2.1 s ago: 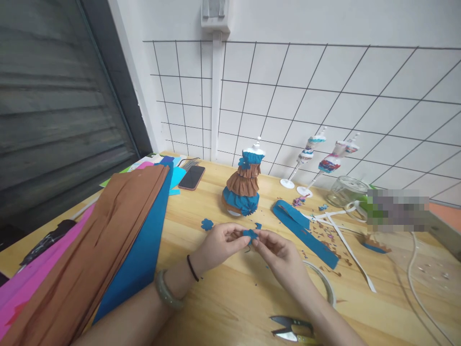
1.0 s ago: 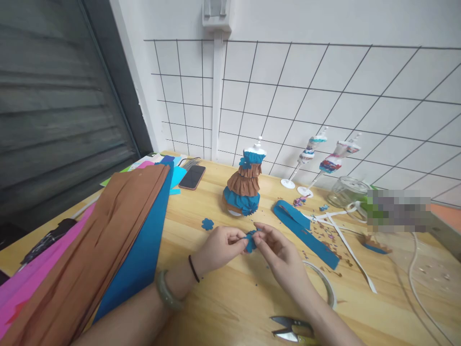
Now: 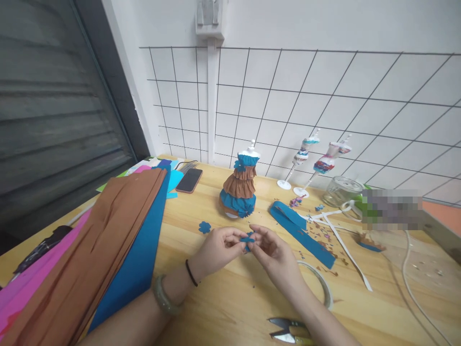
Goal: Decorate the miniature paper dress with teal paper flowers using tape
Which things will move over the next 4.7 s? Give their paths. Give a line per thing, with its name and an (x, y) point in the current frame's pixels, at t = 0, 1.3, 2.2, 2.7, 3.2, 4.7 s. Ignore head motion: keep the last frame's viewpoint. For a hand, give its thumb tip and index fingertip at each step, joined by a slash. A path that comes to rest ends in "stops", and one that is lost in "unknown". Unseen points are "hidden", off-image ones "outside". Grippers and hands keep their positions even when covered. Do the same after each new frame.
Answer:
small teal paper flower: (248, 240) (269, 226) (303, 216) stops
teal and brown paper dress on miniature mannequin: (241, 185) (245, 185) (281, 236) (280, 238) (281, 239) (286, 241)
left hand: (248, 246)/(250, 240) (250, 181)/(240, 159) (299, 220)/(291, 192) (298, 222)/(289, 193) (300, 224)/(292, 196) (302, 225)/(294, 198)
right hand: (249, 242)/(251, 228) (276, 224)/(272, 224) (311, 217)/(311, 213) (307, 216)/(305, 213) (305, 215)/(306, 214) (305, 213)/(310, 209)

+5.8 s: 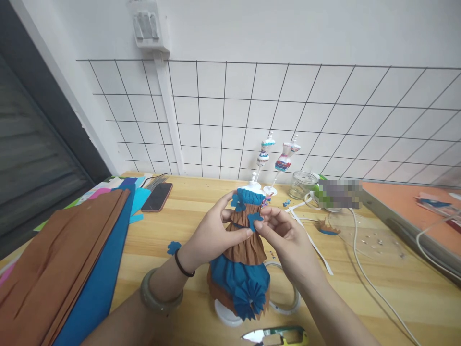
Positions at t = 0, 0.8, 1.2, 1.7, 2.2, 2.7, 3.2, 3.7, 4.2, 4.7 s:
small teal paper flower: (254, 221) (249, 215) (247, 213) (250, 220) (248, 220) (246, 216) (237, 205) (206, 177) (228, 196) (247, 199)
teal and brown paper dress on miniature mannequin: (244, 250) (239, 235) (238, 227) (240, 229) (240, 229) (237, 222) (231, 214) (203, 193) (224, 205) (235, 210)
left hand: (253, 231)/(243, 195) (246, 222)/(240, 196) (243, 219)/(237, 190) (242, 223)/(244, 197) (242, 224)/(245, 204) (245, 218)/(243, 205) (235, 208)/(229, 186) (207, 187)/(197, 175) (226, 201)/(215, 182) (229, 207)/(216, 180)
right hand: (258, 221)/(261, 214) (260, 217)/(260, 214) (258, 219)/(258, 214) (259, 219)/(258, 214) (255, 220)/(258, 219) (254, 221)/(256, 215) (255, 219)/(256, 214) (242, 254)/(238, 244) (244, 270)/(237, 278) (246, 270)/(238, 277)

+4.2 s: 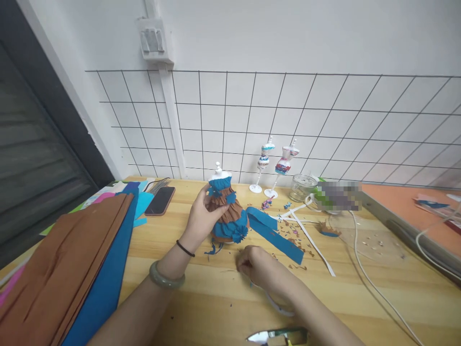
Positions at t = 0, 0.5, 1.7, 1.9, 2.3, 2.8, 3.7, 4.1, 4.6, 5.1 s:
small teal paper flower: (230, 199) (249, 201) (245, 201) (245, 201) (245, 201) (245, 201) (245, 200) (241, 198) stops
teal and brown paper dress on miniature mannequin: (226, 208) (237, 213) stops
roll of white double-sided tape: (277, 290) (276, 287) (274, 289) (276, 290) (274, 296) (273, 301) (274, 294) stops
left hand: (228, 204)/(218, 186) (231, 210)/(219, 184) (227, 257)/(225, 261) (230, 266)/(232, 271) (223, 276)/(227, 278) (215, 247)/(208, 248) (247, 204)/(224, 173) (242, 199)/(234, 178) (239, 200)/(237, 189) (240, 201)/(240, 189)
right hand: (247, 272)/(240, 280) (249, 272)/(241, 279) (247, 267)/(243, 275) (246, 268)/(244, 276) (248, 263)/(244, 272) (251, 277)/(252, 287) (249, 201)/(247, 193) (244, 200)/(242, 197) stops

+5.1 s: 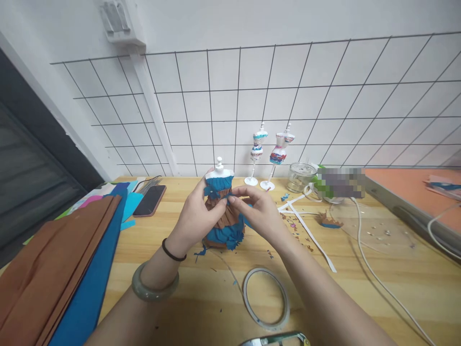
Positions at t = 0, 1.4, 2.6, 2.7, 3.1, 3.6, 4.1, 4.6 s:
small teal paper flower: (225, 194) (233, 200) stops
roll of white double-sided tape: (266, 299) (262, 291) (269, 283) (269, 283) (280, 280) (282, 281) (281, 286) (281, 286)
left hand: (225, 198)/(225, 185) (225, 281)/(232, 267) (230, 306)/(233, 312) (231, 310)/(234, 316) (234, 315)/(241, 316) (234, 310)/(238, 314) (233, 310)/(238, 313) (238, 312)/(246, 318)
right hand: (230, 198)/(228, 195) (261, 311)/(261, 324) (255, 296)/(245, 290) (254, 290)/(245, 288) (262, 280)/(260, 285) (265, 280)/(258, 269) (246, 311)/(256, 339) (247, 304)/(247, 316)

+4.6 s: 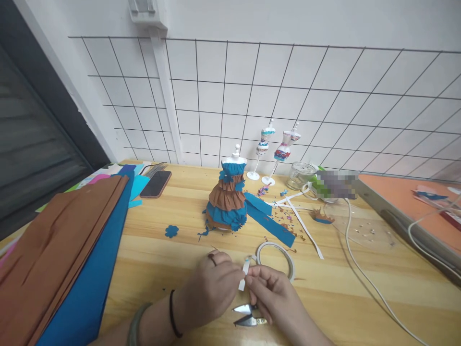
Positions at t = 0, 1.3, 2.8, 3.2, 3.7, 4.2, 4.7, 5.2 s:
left hand: (238, 278)/(243, 284) (245, 289)/(254, 285) (228, 312)/(232, 314) (230, 315)/(227, 308) unknown
right hand: (245, 273)/(243, 285) (256, 278)/(246, 279) (269, 263)/(262, 268) (253, 281)/(253, 292) (256, 262)/(256, 276) (300, 235)/(305, 229) (256, 295)/(247, 292) (251, 297)/(242, 293)

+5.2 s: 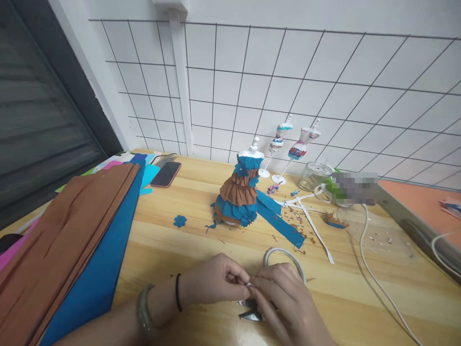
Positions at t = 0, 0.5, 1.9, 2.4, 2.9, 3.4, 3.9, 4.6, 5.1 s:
yellow-handled thread snips: (254, 309) (254, 309) (254, 309) (254, 309) (254, 309) (254, 309) (254, 309) (256, 306) (257, 298)
left hand: (257, 300)/(251, 306) (252, 295)/(251, 302) (244, 288)/(250, 279) (243, 284)/(244, 268) (247, 290)/(246, 273) (245, 274)/(243, 275) (243, 274)/(243, 276) (240, 263)/(237, 264) (241, 262)/(237, 263)
right hand: (259, 293)/(250, 287) (261, 285)/(254, 289) (259, 273)/(253, 270) (253, 281)/(239, 279) (254, 279)/(238, 274) (256, 276)/(239, 271) (256, 279)/(239, 274) (264, 310)/(255, 321) (268, 298)/(260, 307)

